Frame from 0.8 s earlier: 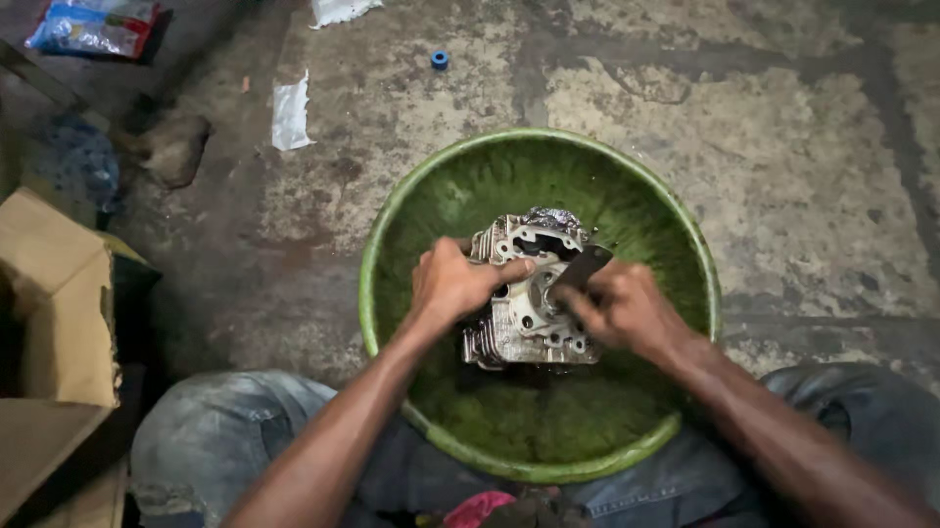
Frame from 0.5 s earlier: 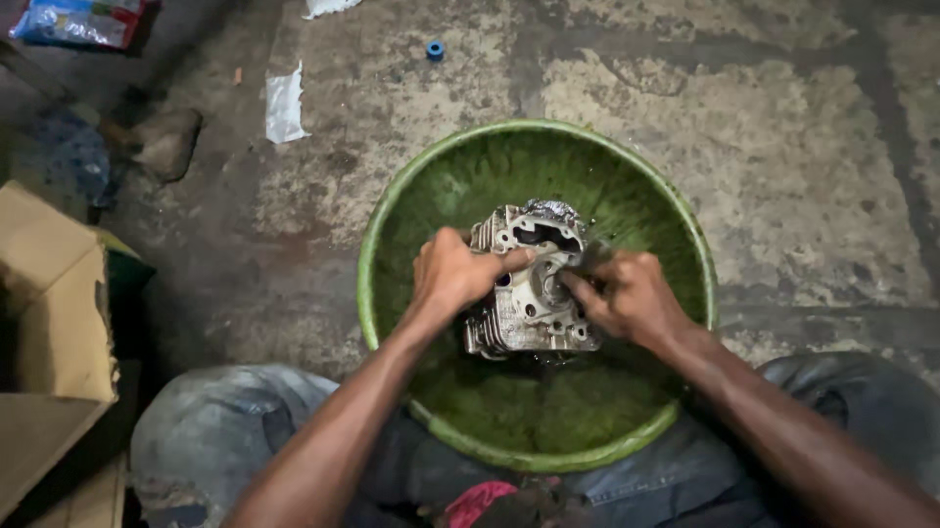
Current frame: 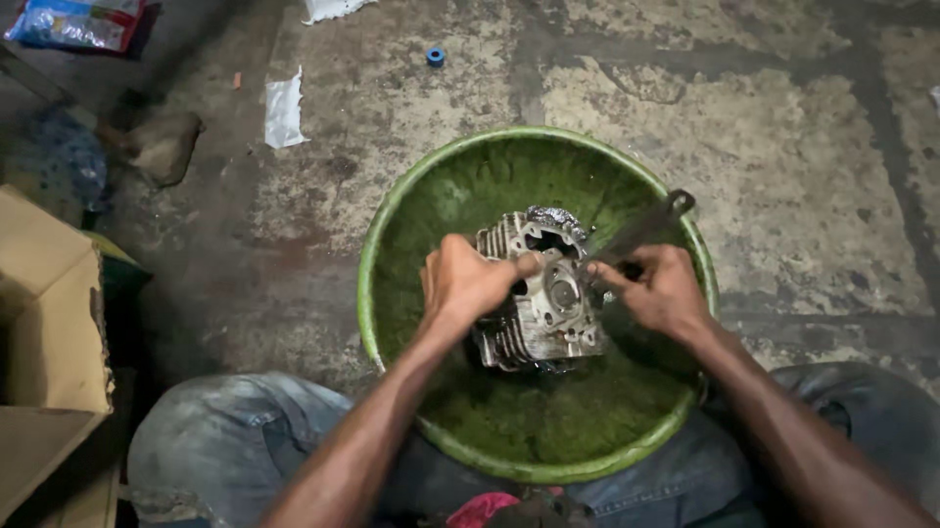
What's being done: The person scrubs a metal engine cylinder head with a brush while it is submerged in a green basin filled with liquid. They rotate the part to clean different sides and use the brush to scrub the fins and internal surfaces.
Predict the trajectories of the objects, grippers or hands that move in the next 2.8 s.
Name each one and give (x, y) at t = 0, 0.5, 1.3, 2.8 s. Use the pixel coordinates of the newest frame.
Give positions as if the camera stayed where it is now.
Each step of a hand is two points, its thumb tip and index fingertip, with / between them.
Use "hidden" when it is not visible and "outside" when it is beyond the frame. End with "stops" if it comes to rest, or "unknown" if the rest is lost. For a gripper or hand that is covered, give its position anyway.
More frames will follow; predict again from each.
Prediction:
flat dark metal scraper blade: (637, 235) (602, 258) (603, 268) (605, 275)
left hand: (535, 263)/(487, 274) (539, 242)/(484, 241) (545, 243)/(494, 240) (542, 246)/(481, 245)
right hand: (595, 271)/(610, 268) (557, 287)/(560, 284) (557, 285)/(564, 282) (557, 291)/(572, 305)

